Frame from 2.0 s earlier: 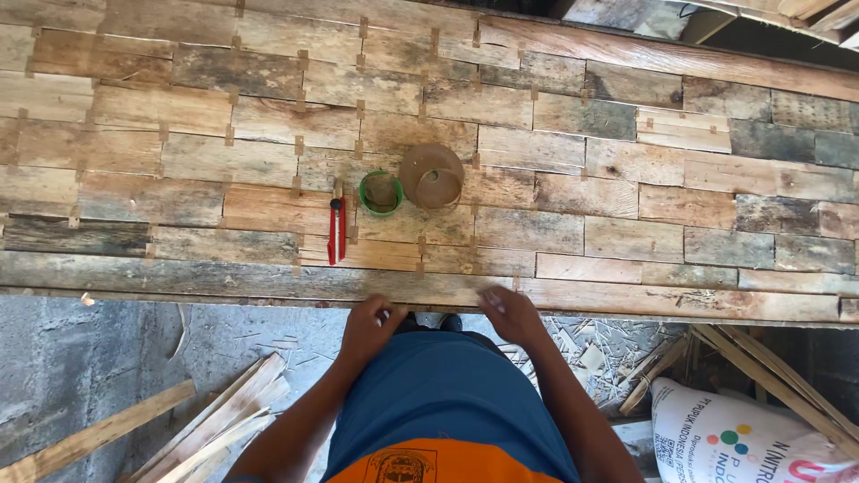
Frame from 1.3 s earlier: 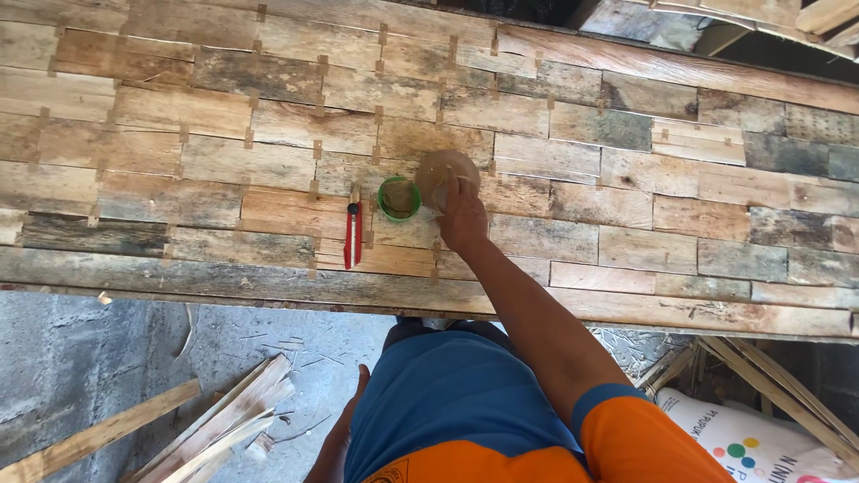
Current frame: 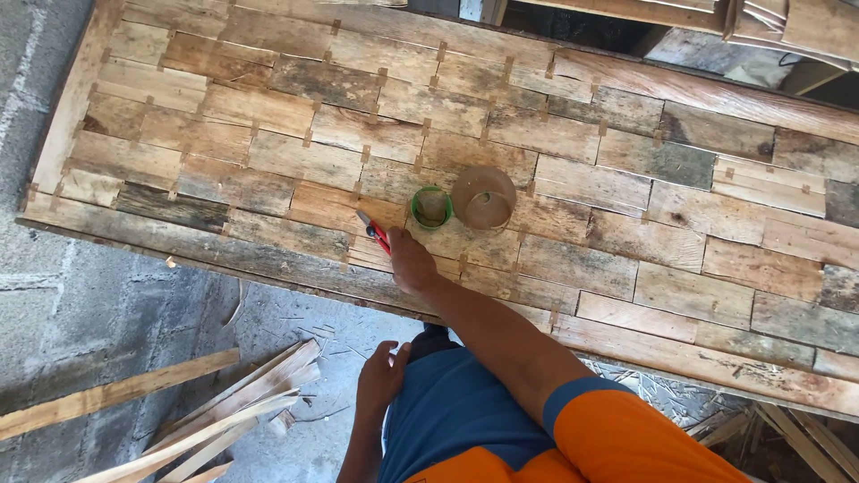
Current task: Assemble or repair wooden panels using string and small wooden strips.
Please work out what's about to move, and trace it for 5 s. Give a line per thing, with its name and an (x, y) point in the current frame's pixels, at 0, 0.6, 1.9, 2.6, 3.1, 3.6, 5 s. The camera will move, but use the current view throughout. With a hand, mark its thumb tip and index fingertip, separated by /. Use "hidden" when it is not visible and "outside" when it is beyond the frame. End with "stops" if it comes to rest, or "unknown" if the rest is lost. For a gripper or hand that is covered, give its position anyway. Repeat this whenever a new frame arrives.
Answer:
red utility knife: (377, 235) (513, 258) (591, 280) (625, 258) (613, 276) (591, 293) (599, 284)
strip of brown paper tape: (486, 201) (486, 201) (493, 223) (557, 278) (570, 266) (571, 268) (541, 289)
left hand: (405, 344)/(395, 344) (467, 252)/(470, 239) (494, 244)/(489, 236) (531, 317)/(548, 302) (560, 281)/(551, 261) (573, 256)/(581, 238) (564, 265)/(590, 249)
right hand: (398, 266)/(394, 240) (507, 294)/(504, 270) (566, 295)/(569, 281) (578, 264)/(592, 261) (572, 283)/(589, 278) (557, 306)/(567, 299) (597, 295)/(602, 277)

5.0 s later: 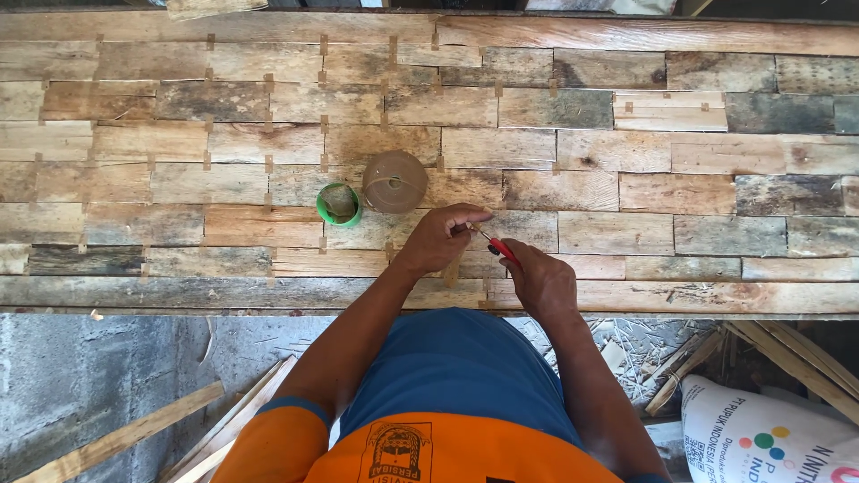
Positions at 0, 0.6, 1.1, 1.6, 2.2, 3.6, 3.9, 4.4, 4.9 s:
red utility knife: (501, 248) (503, 248) (537, 226) (535, 201) (516, 216) (500, 241) (498, 239) (494, 238) (525, 202)
strip of brown paper tape: (454, 264) (454, 269) (461, 270) (462, 269) (464, 253) (456, 253) (454, 254) (449, 264) (486, 224)
left hand: (470, 236)/(490, 215) (480, 232)/(500, 210) (475, 226)/(479, 189) (480, 232)/(475, 198) (473, 225)/(471, 208) (466, 231)/(481, 212) (467, 231)/(482, 212) (468, 232)/(485, 214) (476, 241)/(482, 199)
right hand: (503, 259)/(505, 240) (508, 261)/(515, 256) (522, 240)/(530, 233) (504, 213)/(516, 208) (493, 228)/(499, 220) (503, 250)/(507, 235) (502, 250)/(507, 235) (500, 248)/(504, 237) (506, 216)/(507, 211)

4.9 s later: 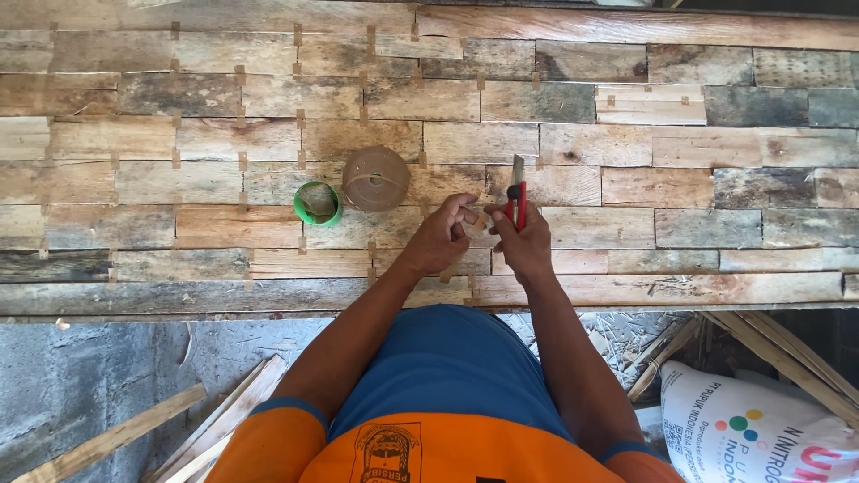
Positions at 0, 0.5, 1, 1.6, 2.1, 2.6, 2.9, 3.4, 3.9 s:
red utility knife: (517, 200) (518, 186) (494, 219) (496, 227) (490, 225) (491, 223) (493, 223) (505, 212) (514, 162)
strip of brown paper tape: (478, 221) (450, 257) (457, 246) (455, 236) (449, 230) (457, 209) (462, 208) (474, 202) (475, 202)
left hand: (468, 239)/(473, 197) (465, 233)/(462, 228) (467, 217)/(462, 215) (463, 216)/(468, 201) (460, 215)/(470, 195) (461, 215)/(476, 194) (463, 213)/(476, 194) stops
right hand: (498, 214)/(499, 208) (502, 205)/(503, 194) (462, 239)/(474, 234) (493, 239)/(498, 225) (496, 236)/(499, 217) (497, 235)/(501, 217) (499, 234)/(502, 217) (509, 229)/(519, 225) (485, 184)/(494, 180)

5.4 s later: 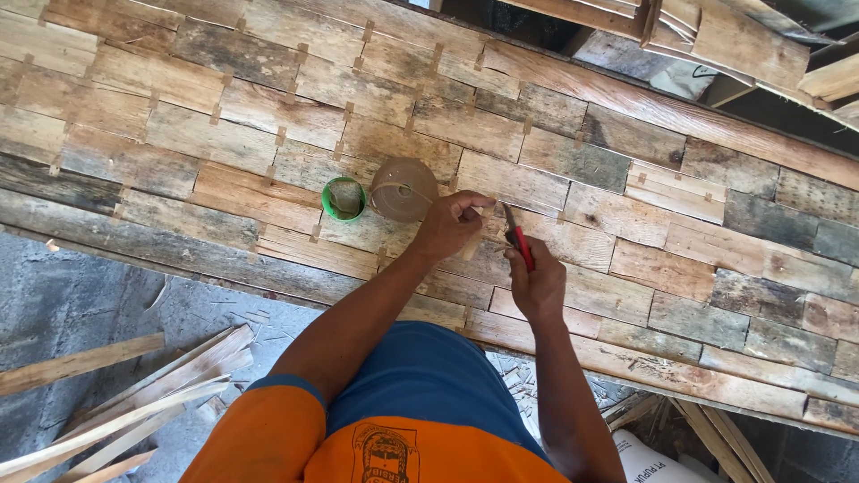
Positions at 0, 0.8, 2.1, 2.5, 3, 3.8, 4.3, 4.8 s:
red utility knife: (518, 241) (514, 246) (553, 219) (552, 223) (532, 228) (508, 247) (509, 248) (517, 248)
strip of brown paper tape: (481, 220) (487, 226) (503, 229) (494, 222) (497, 230) (482, 222) (483, 223) (491, 225)
left hand: (483, 223)/(493, 204) (483, 230)/(503, 209) (494, 241)/(505, 206) (495, 226)/(486, 194) (497, 228)/(494, 221) (481, 229)/(497, 210) (480, 230)/(499, 212) (488, 233)/(501, 200)
right hand: (513, 248)/(517, 238) (513, 257)/(520, 242) (515, 223)/(524, 225) (522, 229)/(529, 223) (496, 237)/(510, 233) (510, 259)/(516, 243) (511, 260)/(517, 243) (515, 266)/(525, 267)

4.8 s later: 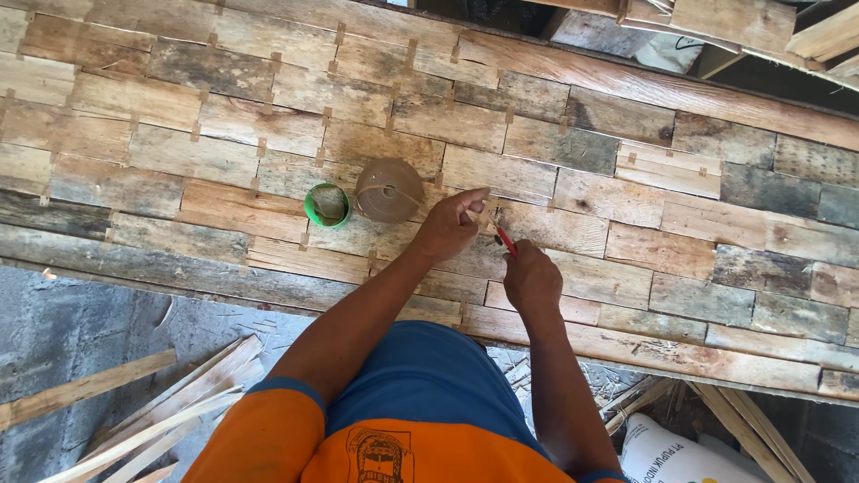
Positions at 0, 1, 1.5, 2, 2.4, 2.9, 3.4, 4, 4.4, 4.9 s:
red utility knife: (505, 239) (510, 223) (510, 219) (501, 242) (496, 238) (497, 238) (504, 234) (527, 218) (500, 226) (506, 223)
left hand: (475, 226)/(485, 191) (481, 214)/(469, 187) (480, 220)/(482, 213) (470, 213)/(480, 198) (469, 219)/(484, 202) (465, 220)/(487, 203) (474, 220)/(479, 179) (478, 231)/(485, 188) (479, 209)/(465, 192) (472, 219)/(478, 208)
right hand: (504, 257)/(514, 257) (481, 230)/(488, 227) (476, 228)/(490, 223) (499, 248)/(503, 234) (498, 248)/(504, 231) (498, 248)/(503, 232) (502, 249)/(510, 248) (493, 227)/(504, 218) (464, 238)/(477, 229) (470, 235)/(484, 224)

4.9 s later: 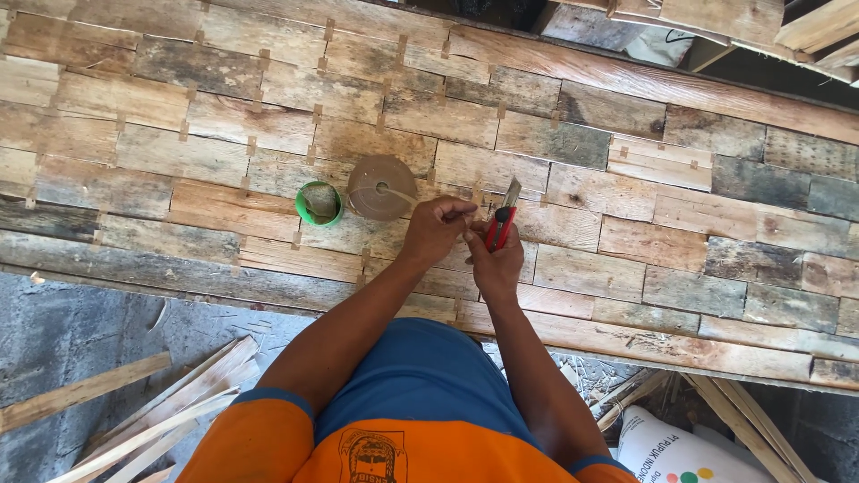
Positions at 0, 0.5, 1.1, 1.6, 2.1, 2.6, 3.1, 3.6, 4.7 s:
red utility knife: (502, 221) (490, 243) (486, 239) (481, 235) (502, 228) (497, 219) (496, 217) (493, 243) (484, 237)
strip of brown paper tape: (470, 220) (460, 213) (460, 214) (463, 213) (461, 208) (467, 219) (464, 222) (455, 210) (463, 215)
right hand: (466, 233)/(481, 223) (489, 248)/(492, 234) (487, 250)/(491, 234) (484, 250)/(491, 246) (492, 247)/(500, 243) (460, 233)/(473, 226) (463, 232)/(478, 226) (489, 250)/(493, 236) (488, 252)/(496, 253)

